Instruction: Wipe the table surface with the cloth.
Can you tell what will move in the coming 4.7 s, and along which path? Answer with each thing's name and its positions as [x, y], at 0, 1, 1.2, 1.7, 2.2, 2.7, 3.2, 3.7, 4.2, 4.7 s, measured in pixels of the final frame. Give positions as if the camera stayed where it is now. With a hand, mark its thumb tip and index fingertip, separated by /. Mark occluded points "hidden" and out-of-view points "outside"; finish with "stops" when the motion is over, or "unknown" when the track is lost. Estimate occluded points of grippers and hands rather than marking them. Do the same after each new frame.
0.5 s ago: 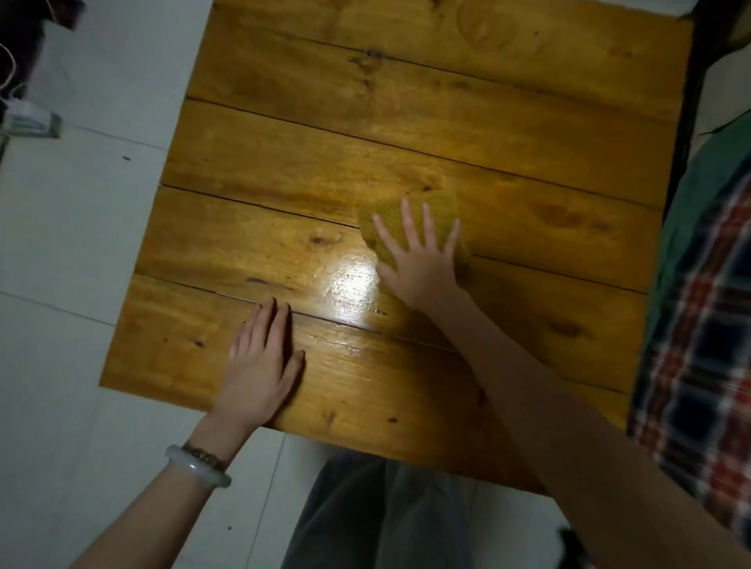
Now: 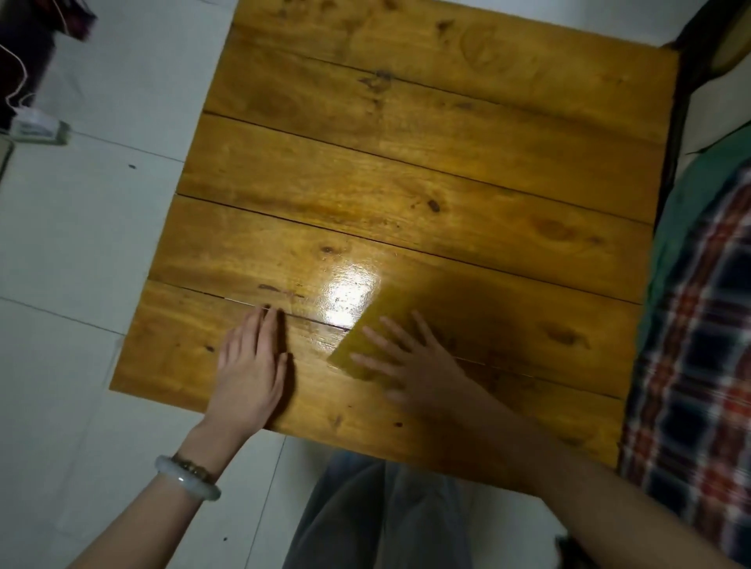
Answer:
yellow mesh cloth: [390, 344] [439, 353] [438, 357] [438, 359] [518, 273] [604, 140] [621, 94] [619, 95] [635, 80] outside
left hand: [284, 353]/[270, 312] [357, 354]/[345, 310] [376, 346]/[365, 315] [404, 333]/[390, 337] [466, 267]/[465, 267] [562, 128]/[563, 122] [591, 68]/[593, 61] [594, 60]/[588, 49] [618, 109]/[622, 66] [563, 105]/[580, 26]
right hand: [383, 388]/[357, 349] [384, 373]/[410, 323] [391, 382]/[410, 321] [468, 347]/[476, 346] [551, 263]/[559, 259] [650, 125]/[660, 121] [671, 76]/[677, 74] [678, 79]/[677, 79] [635, 102]/[647, 72] [675, 84]/[659, 26]

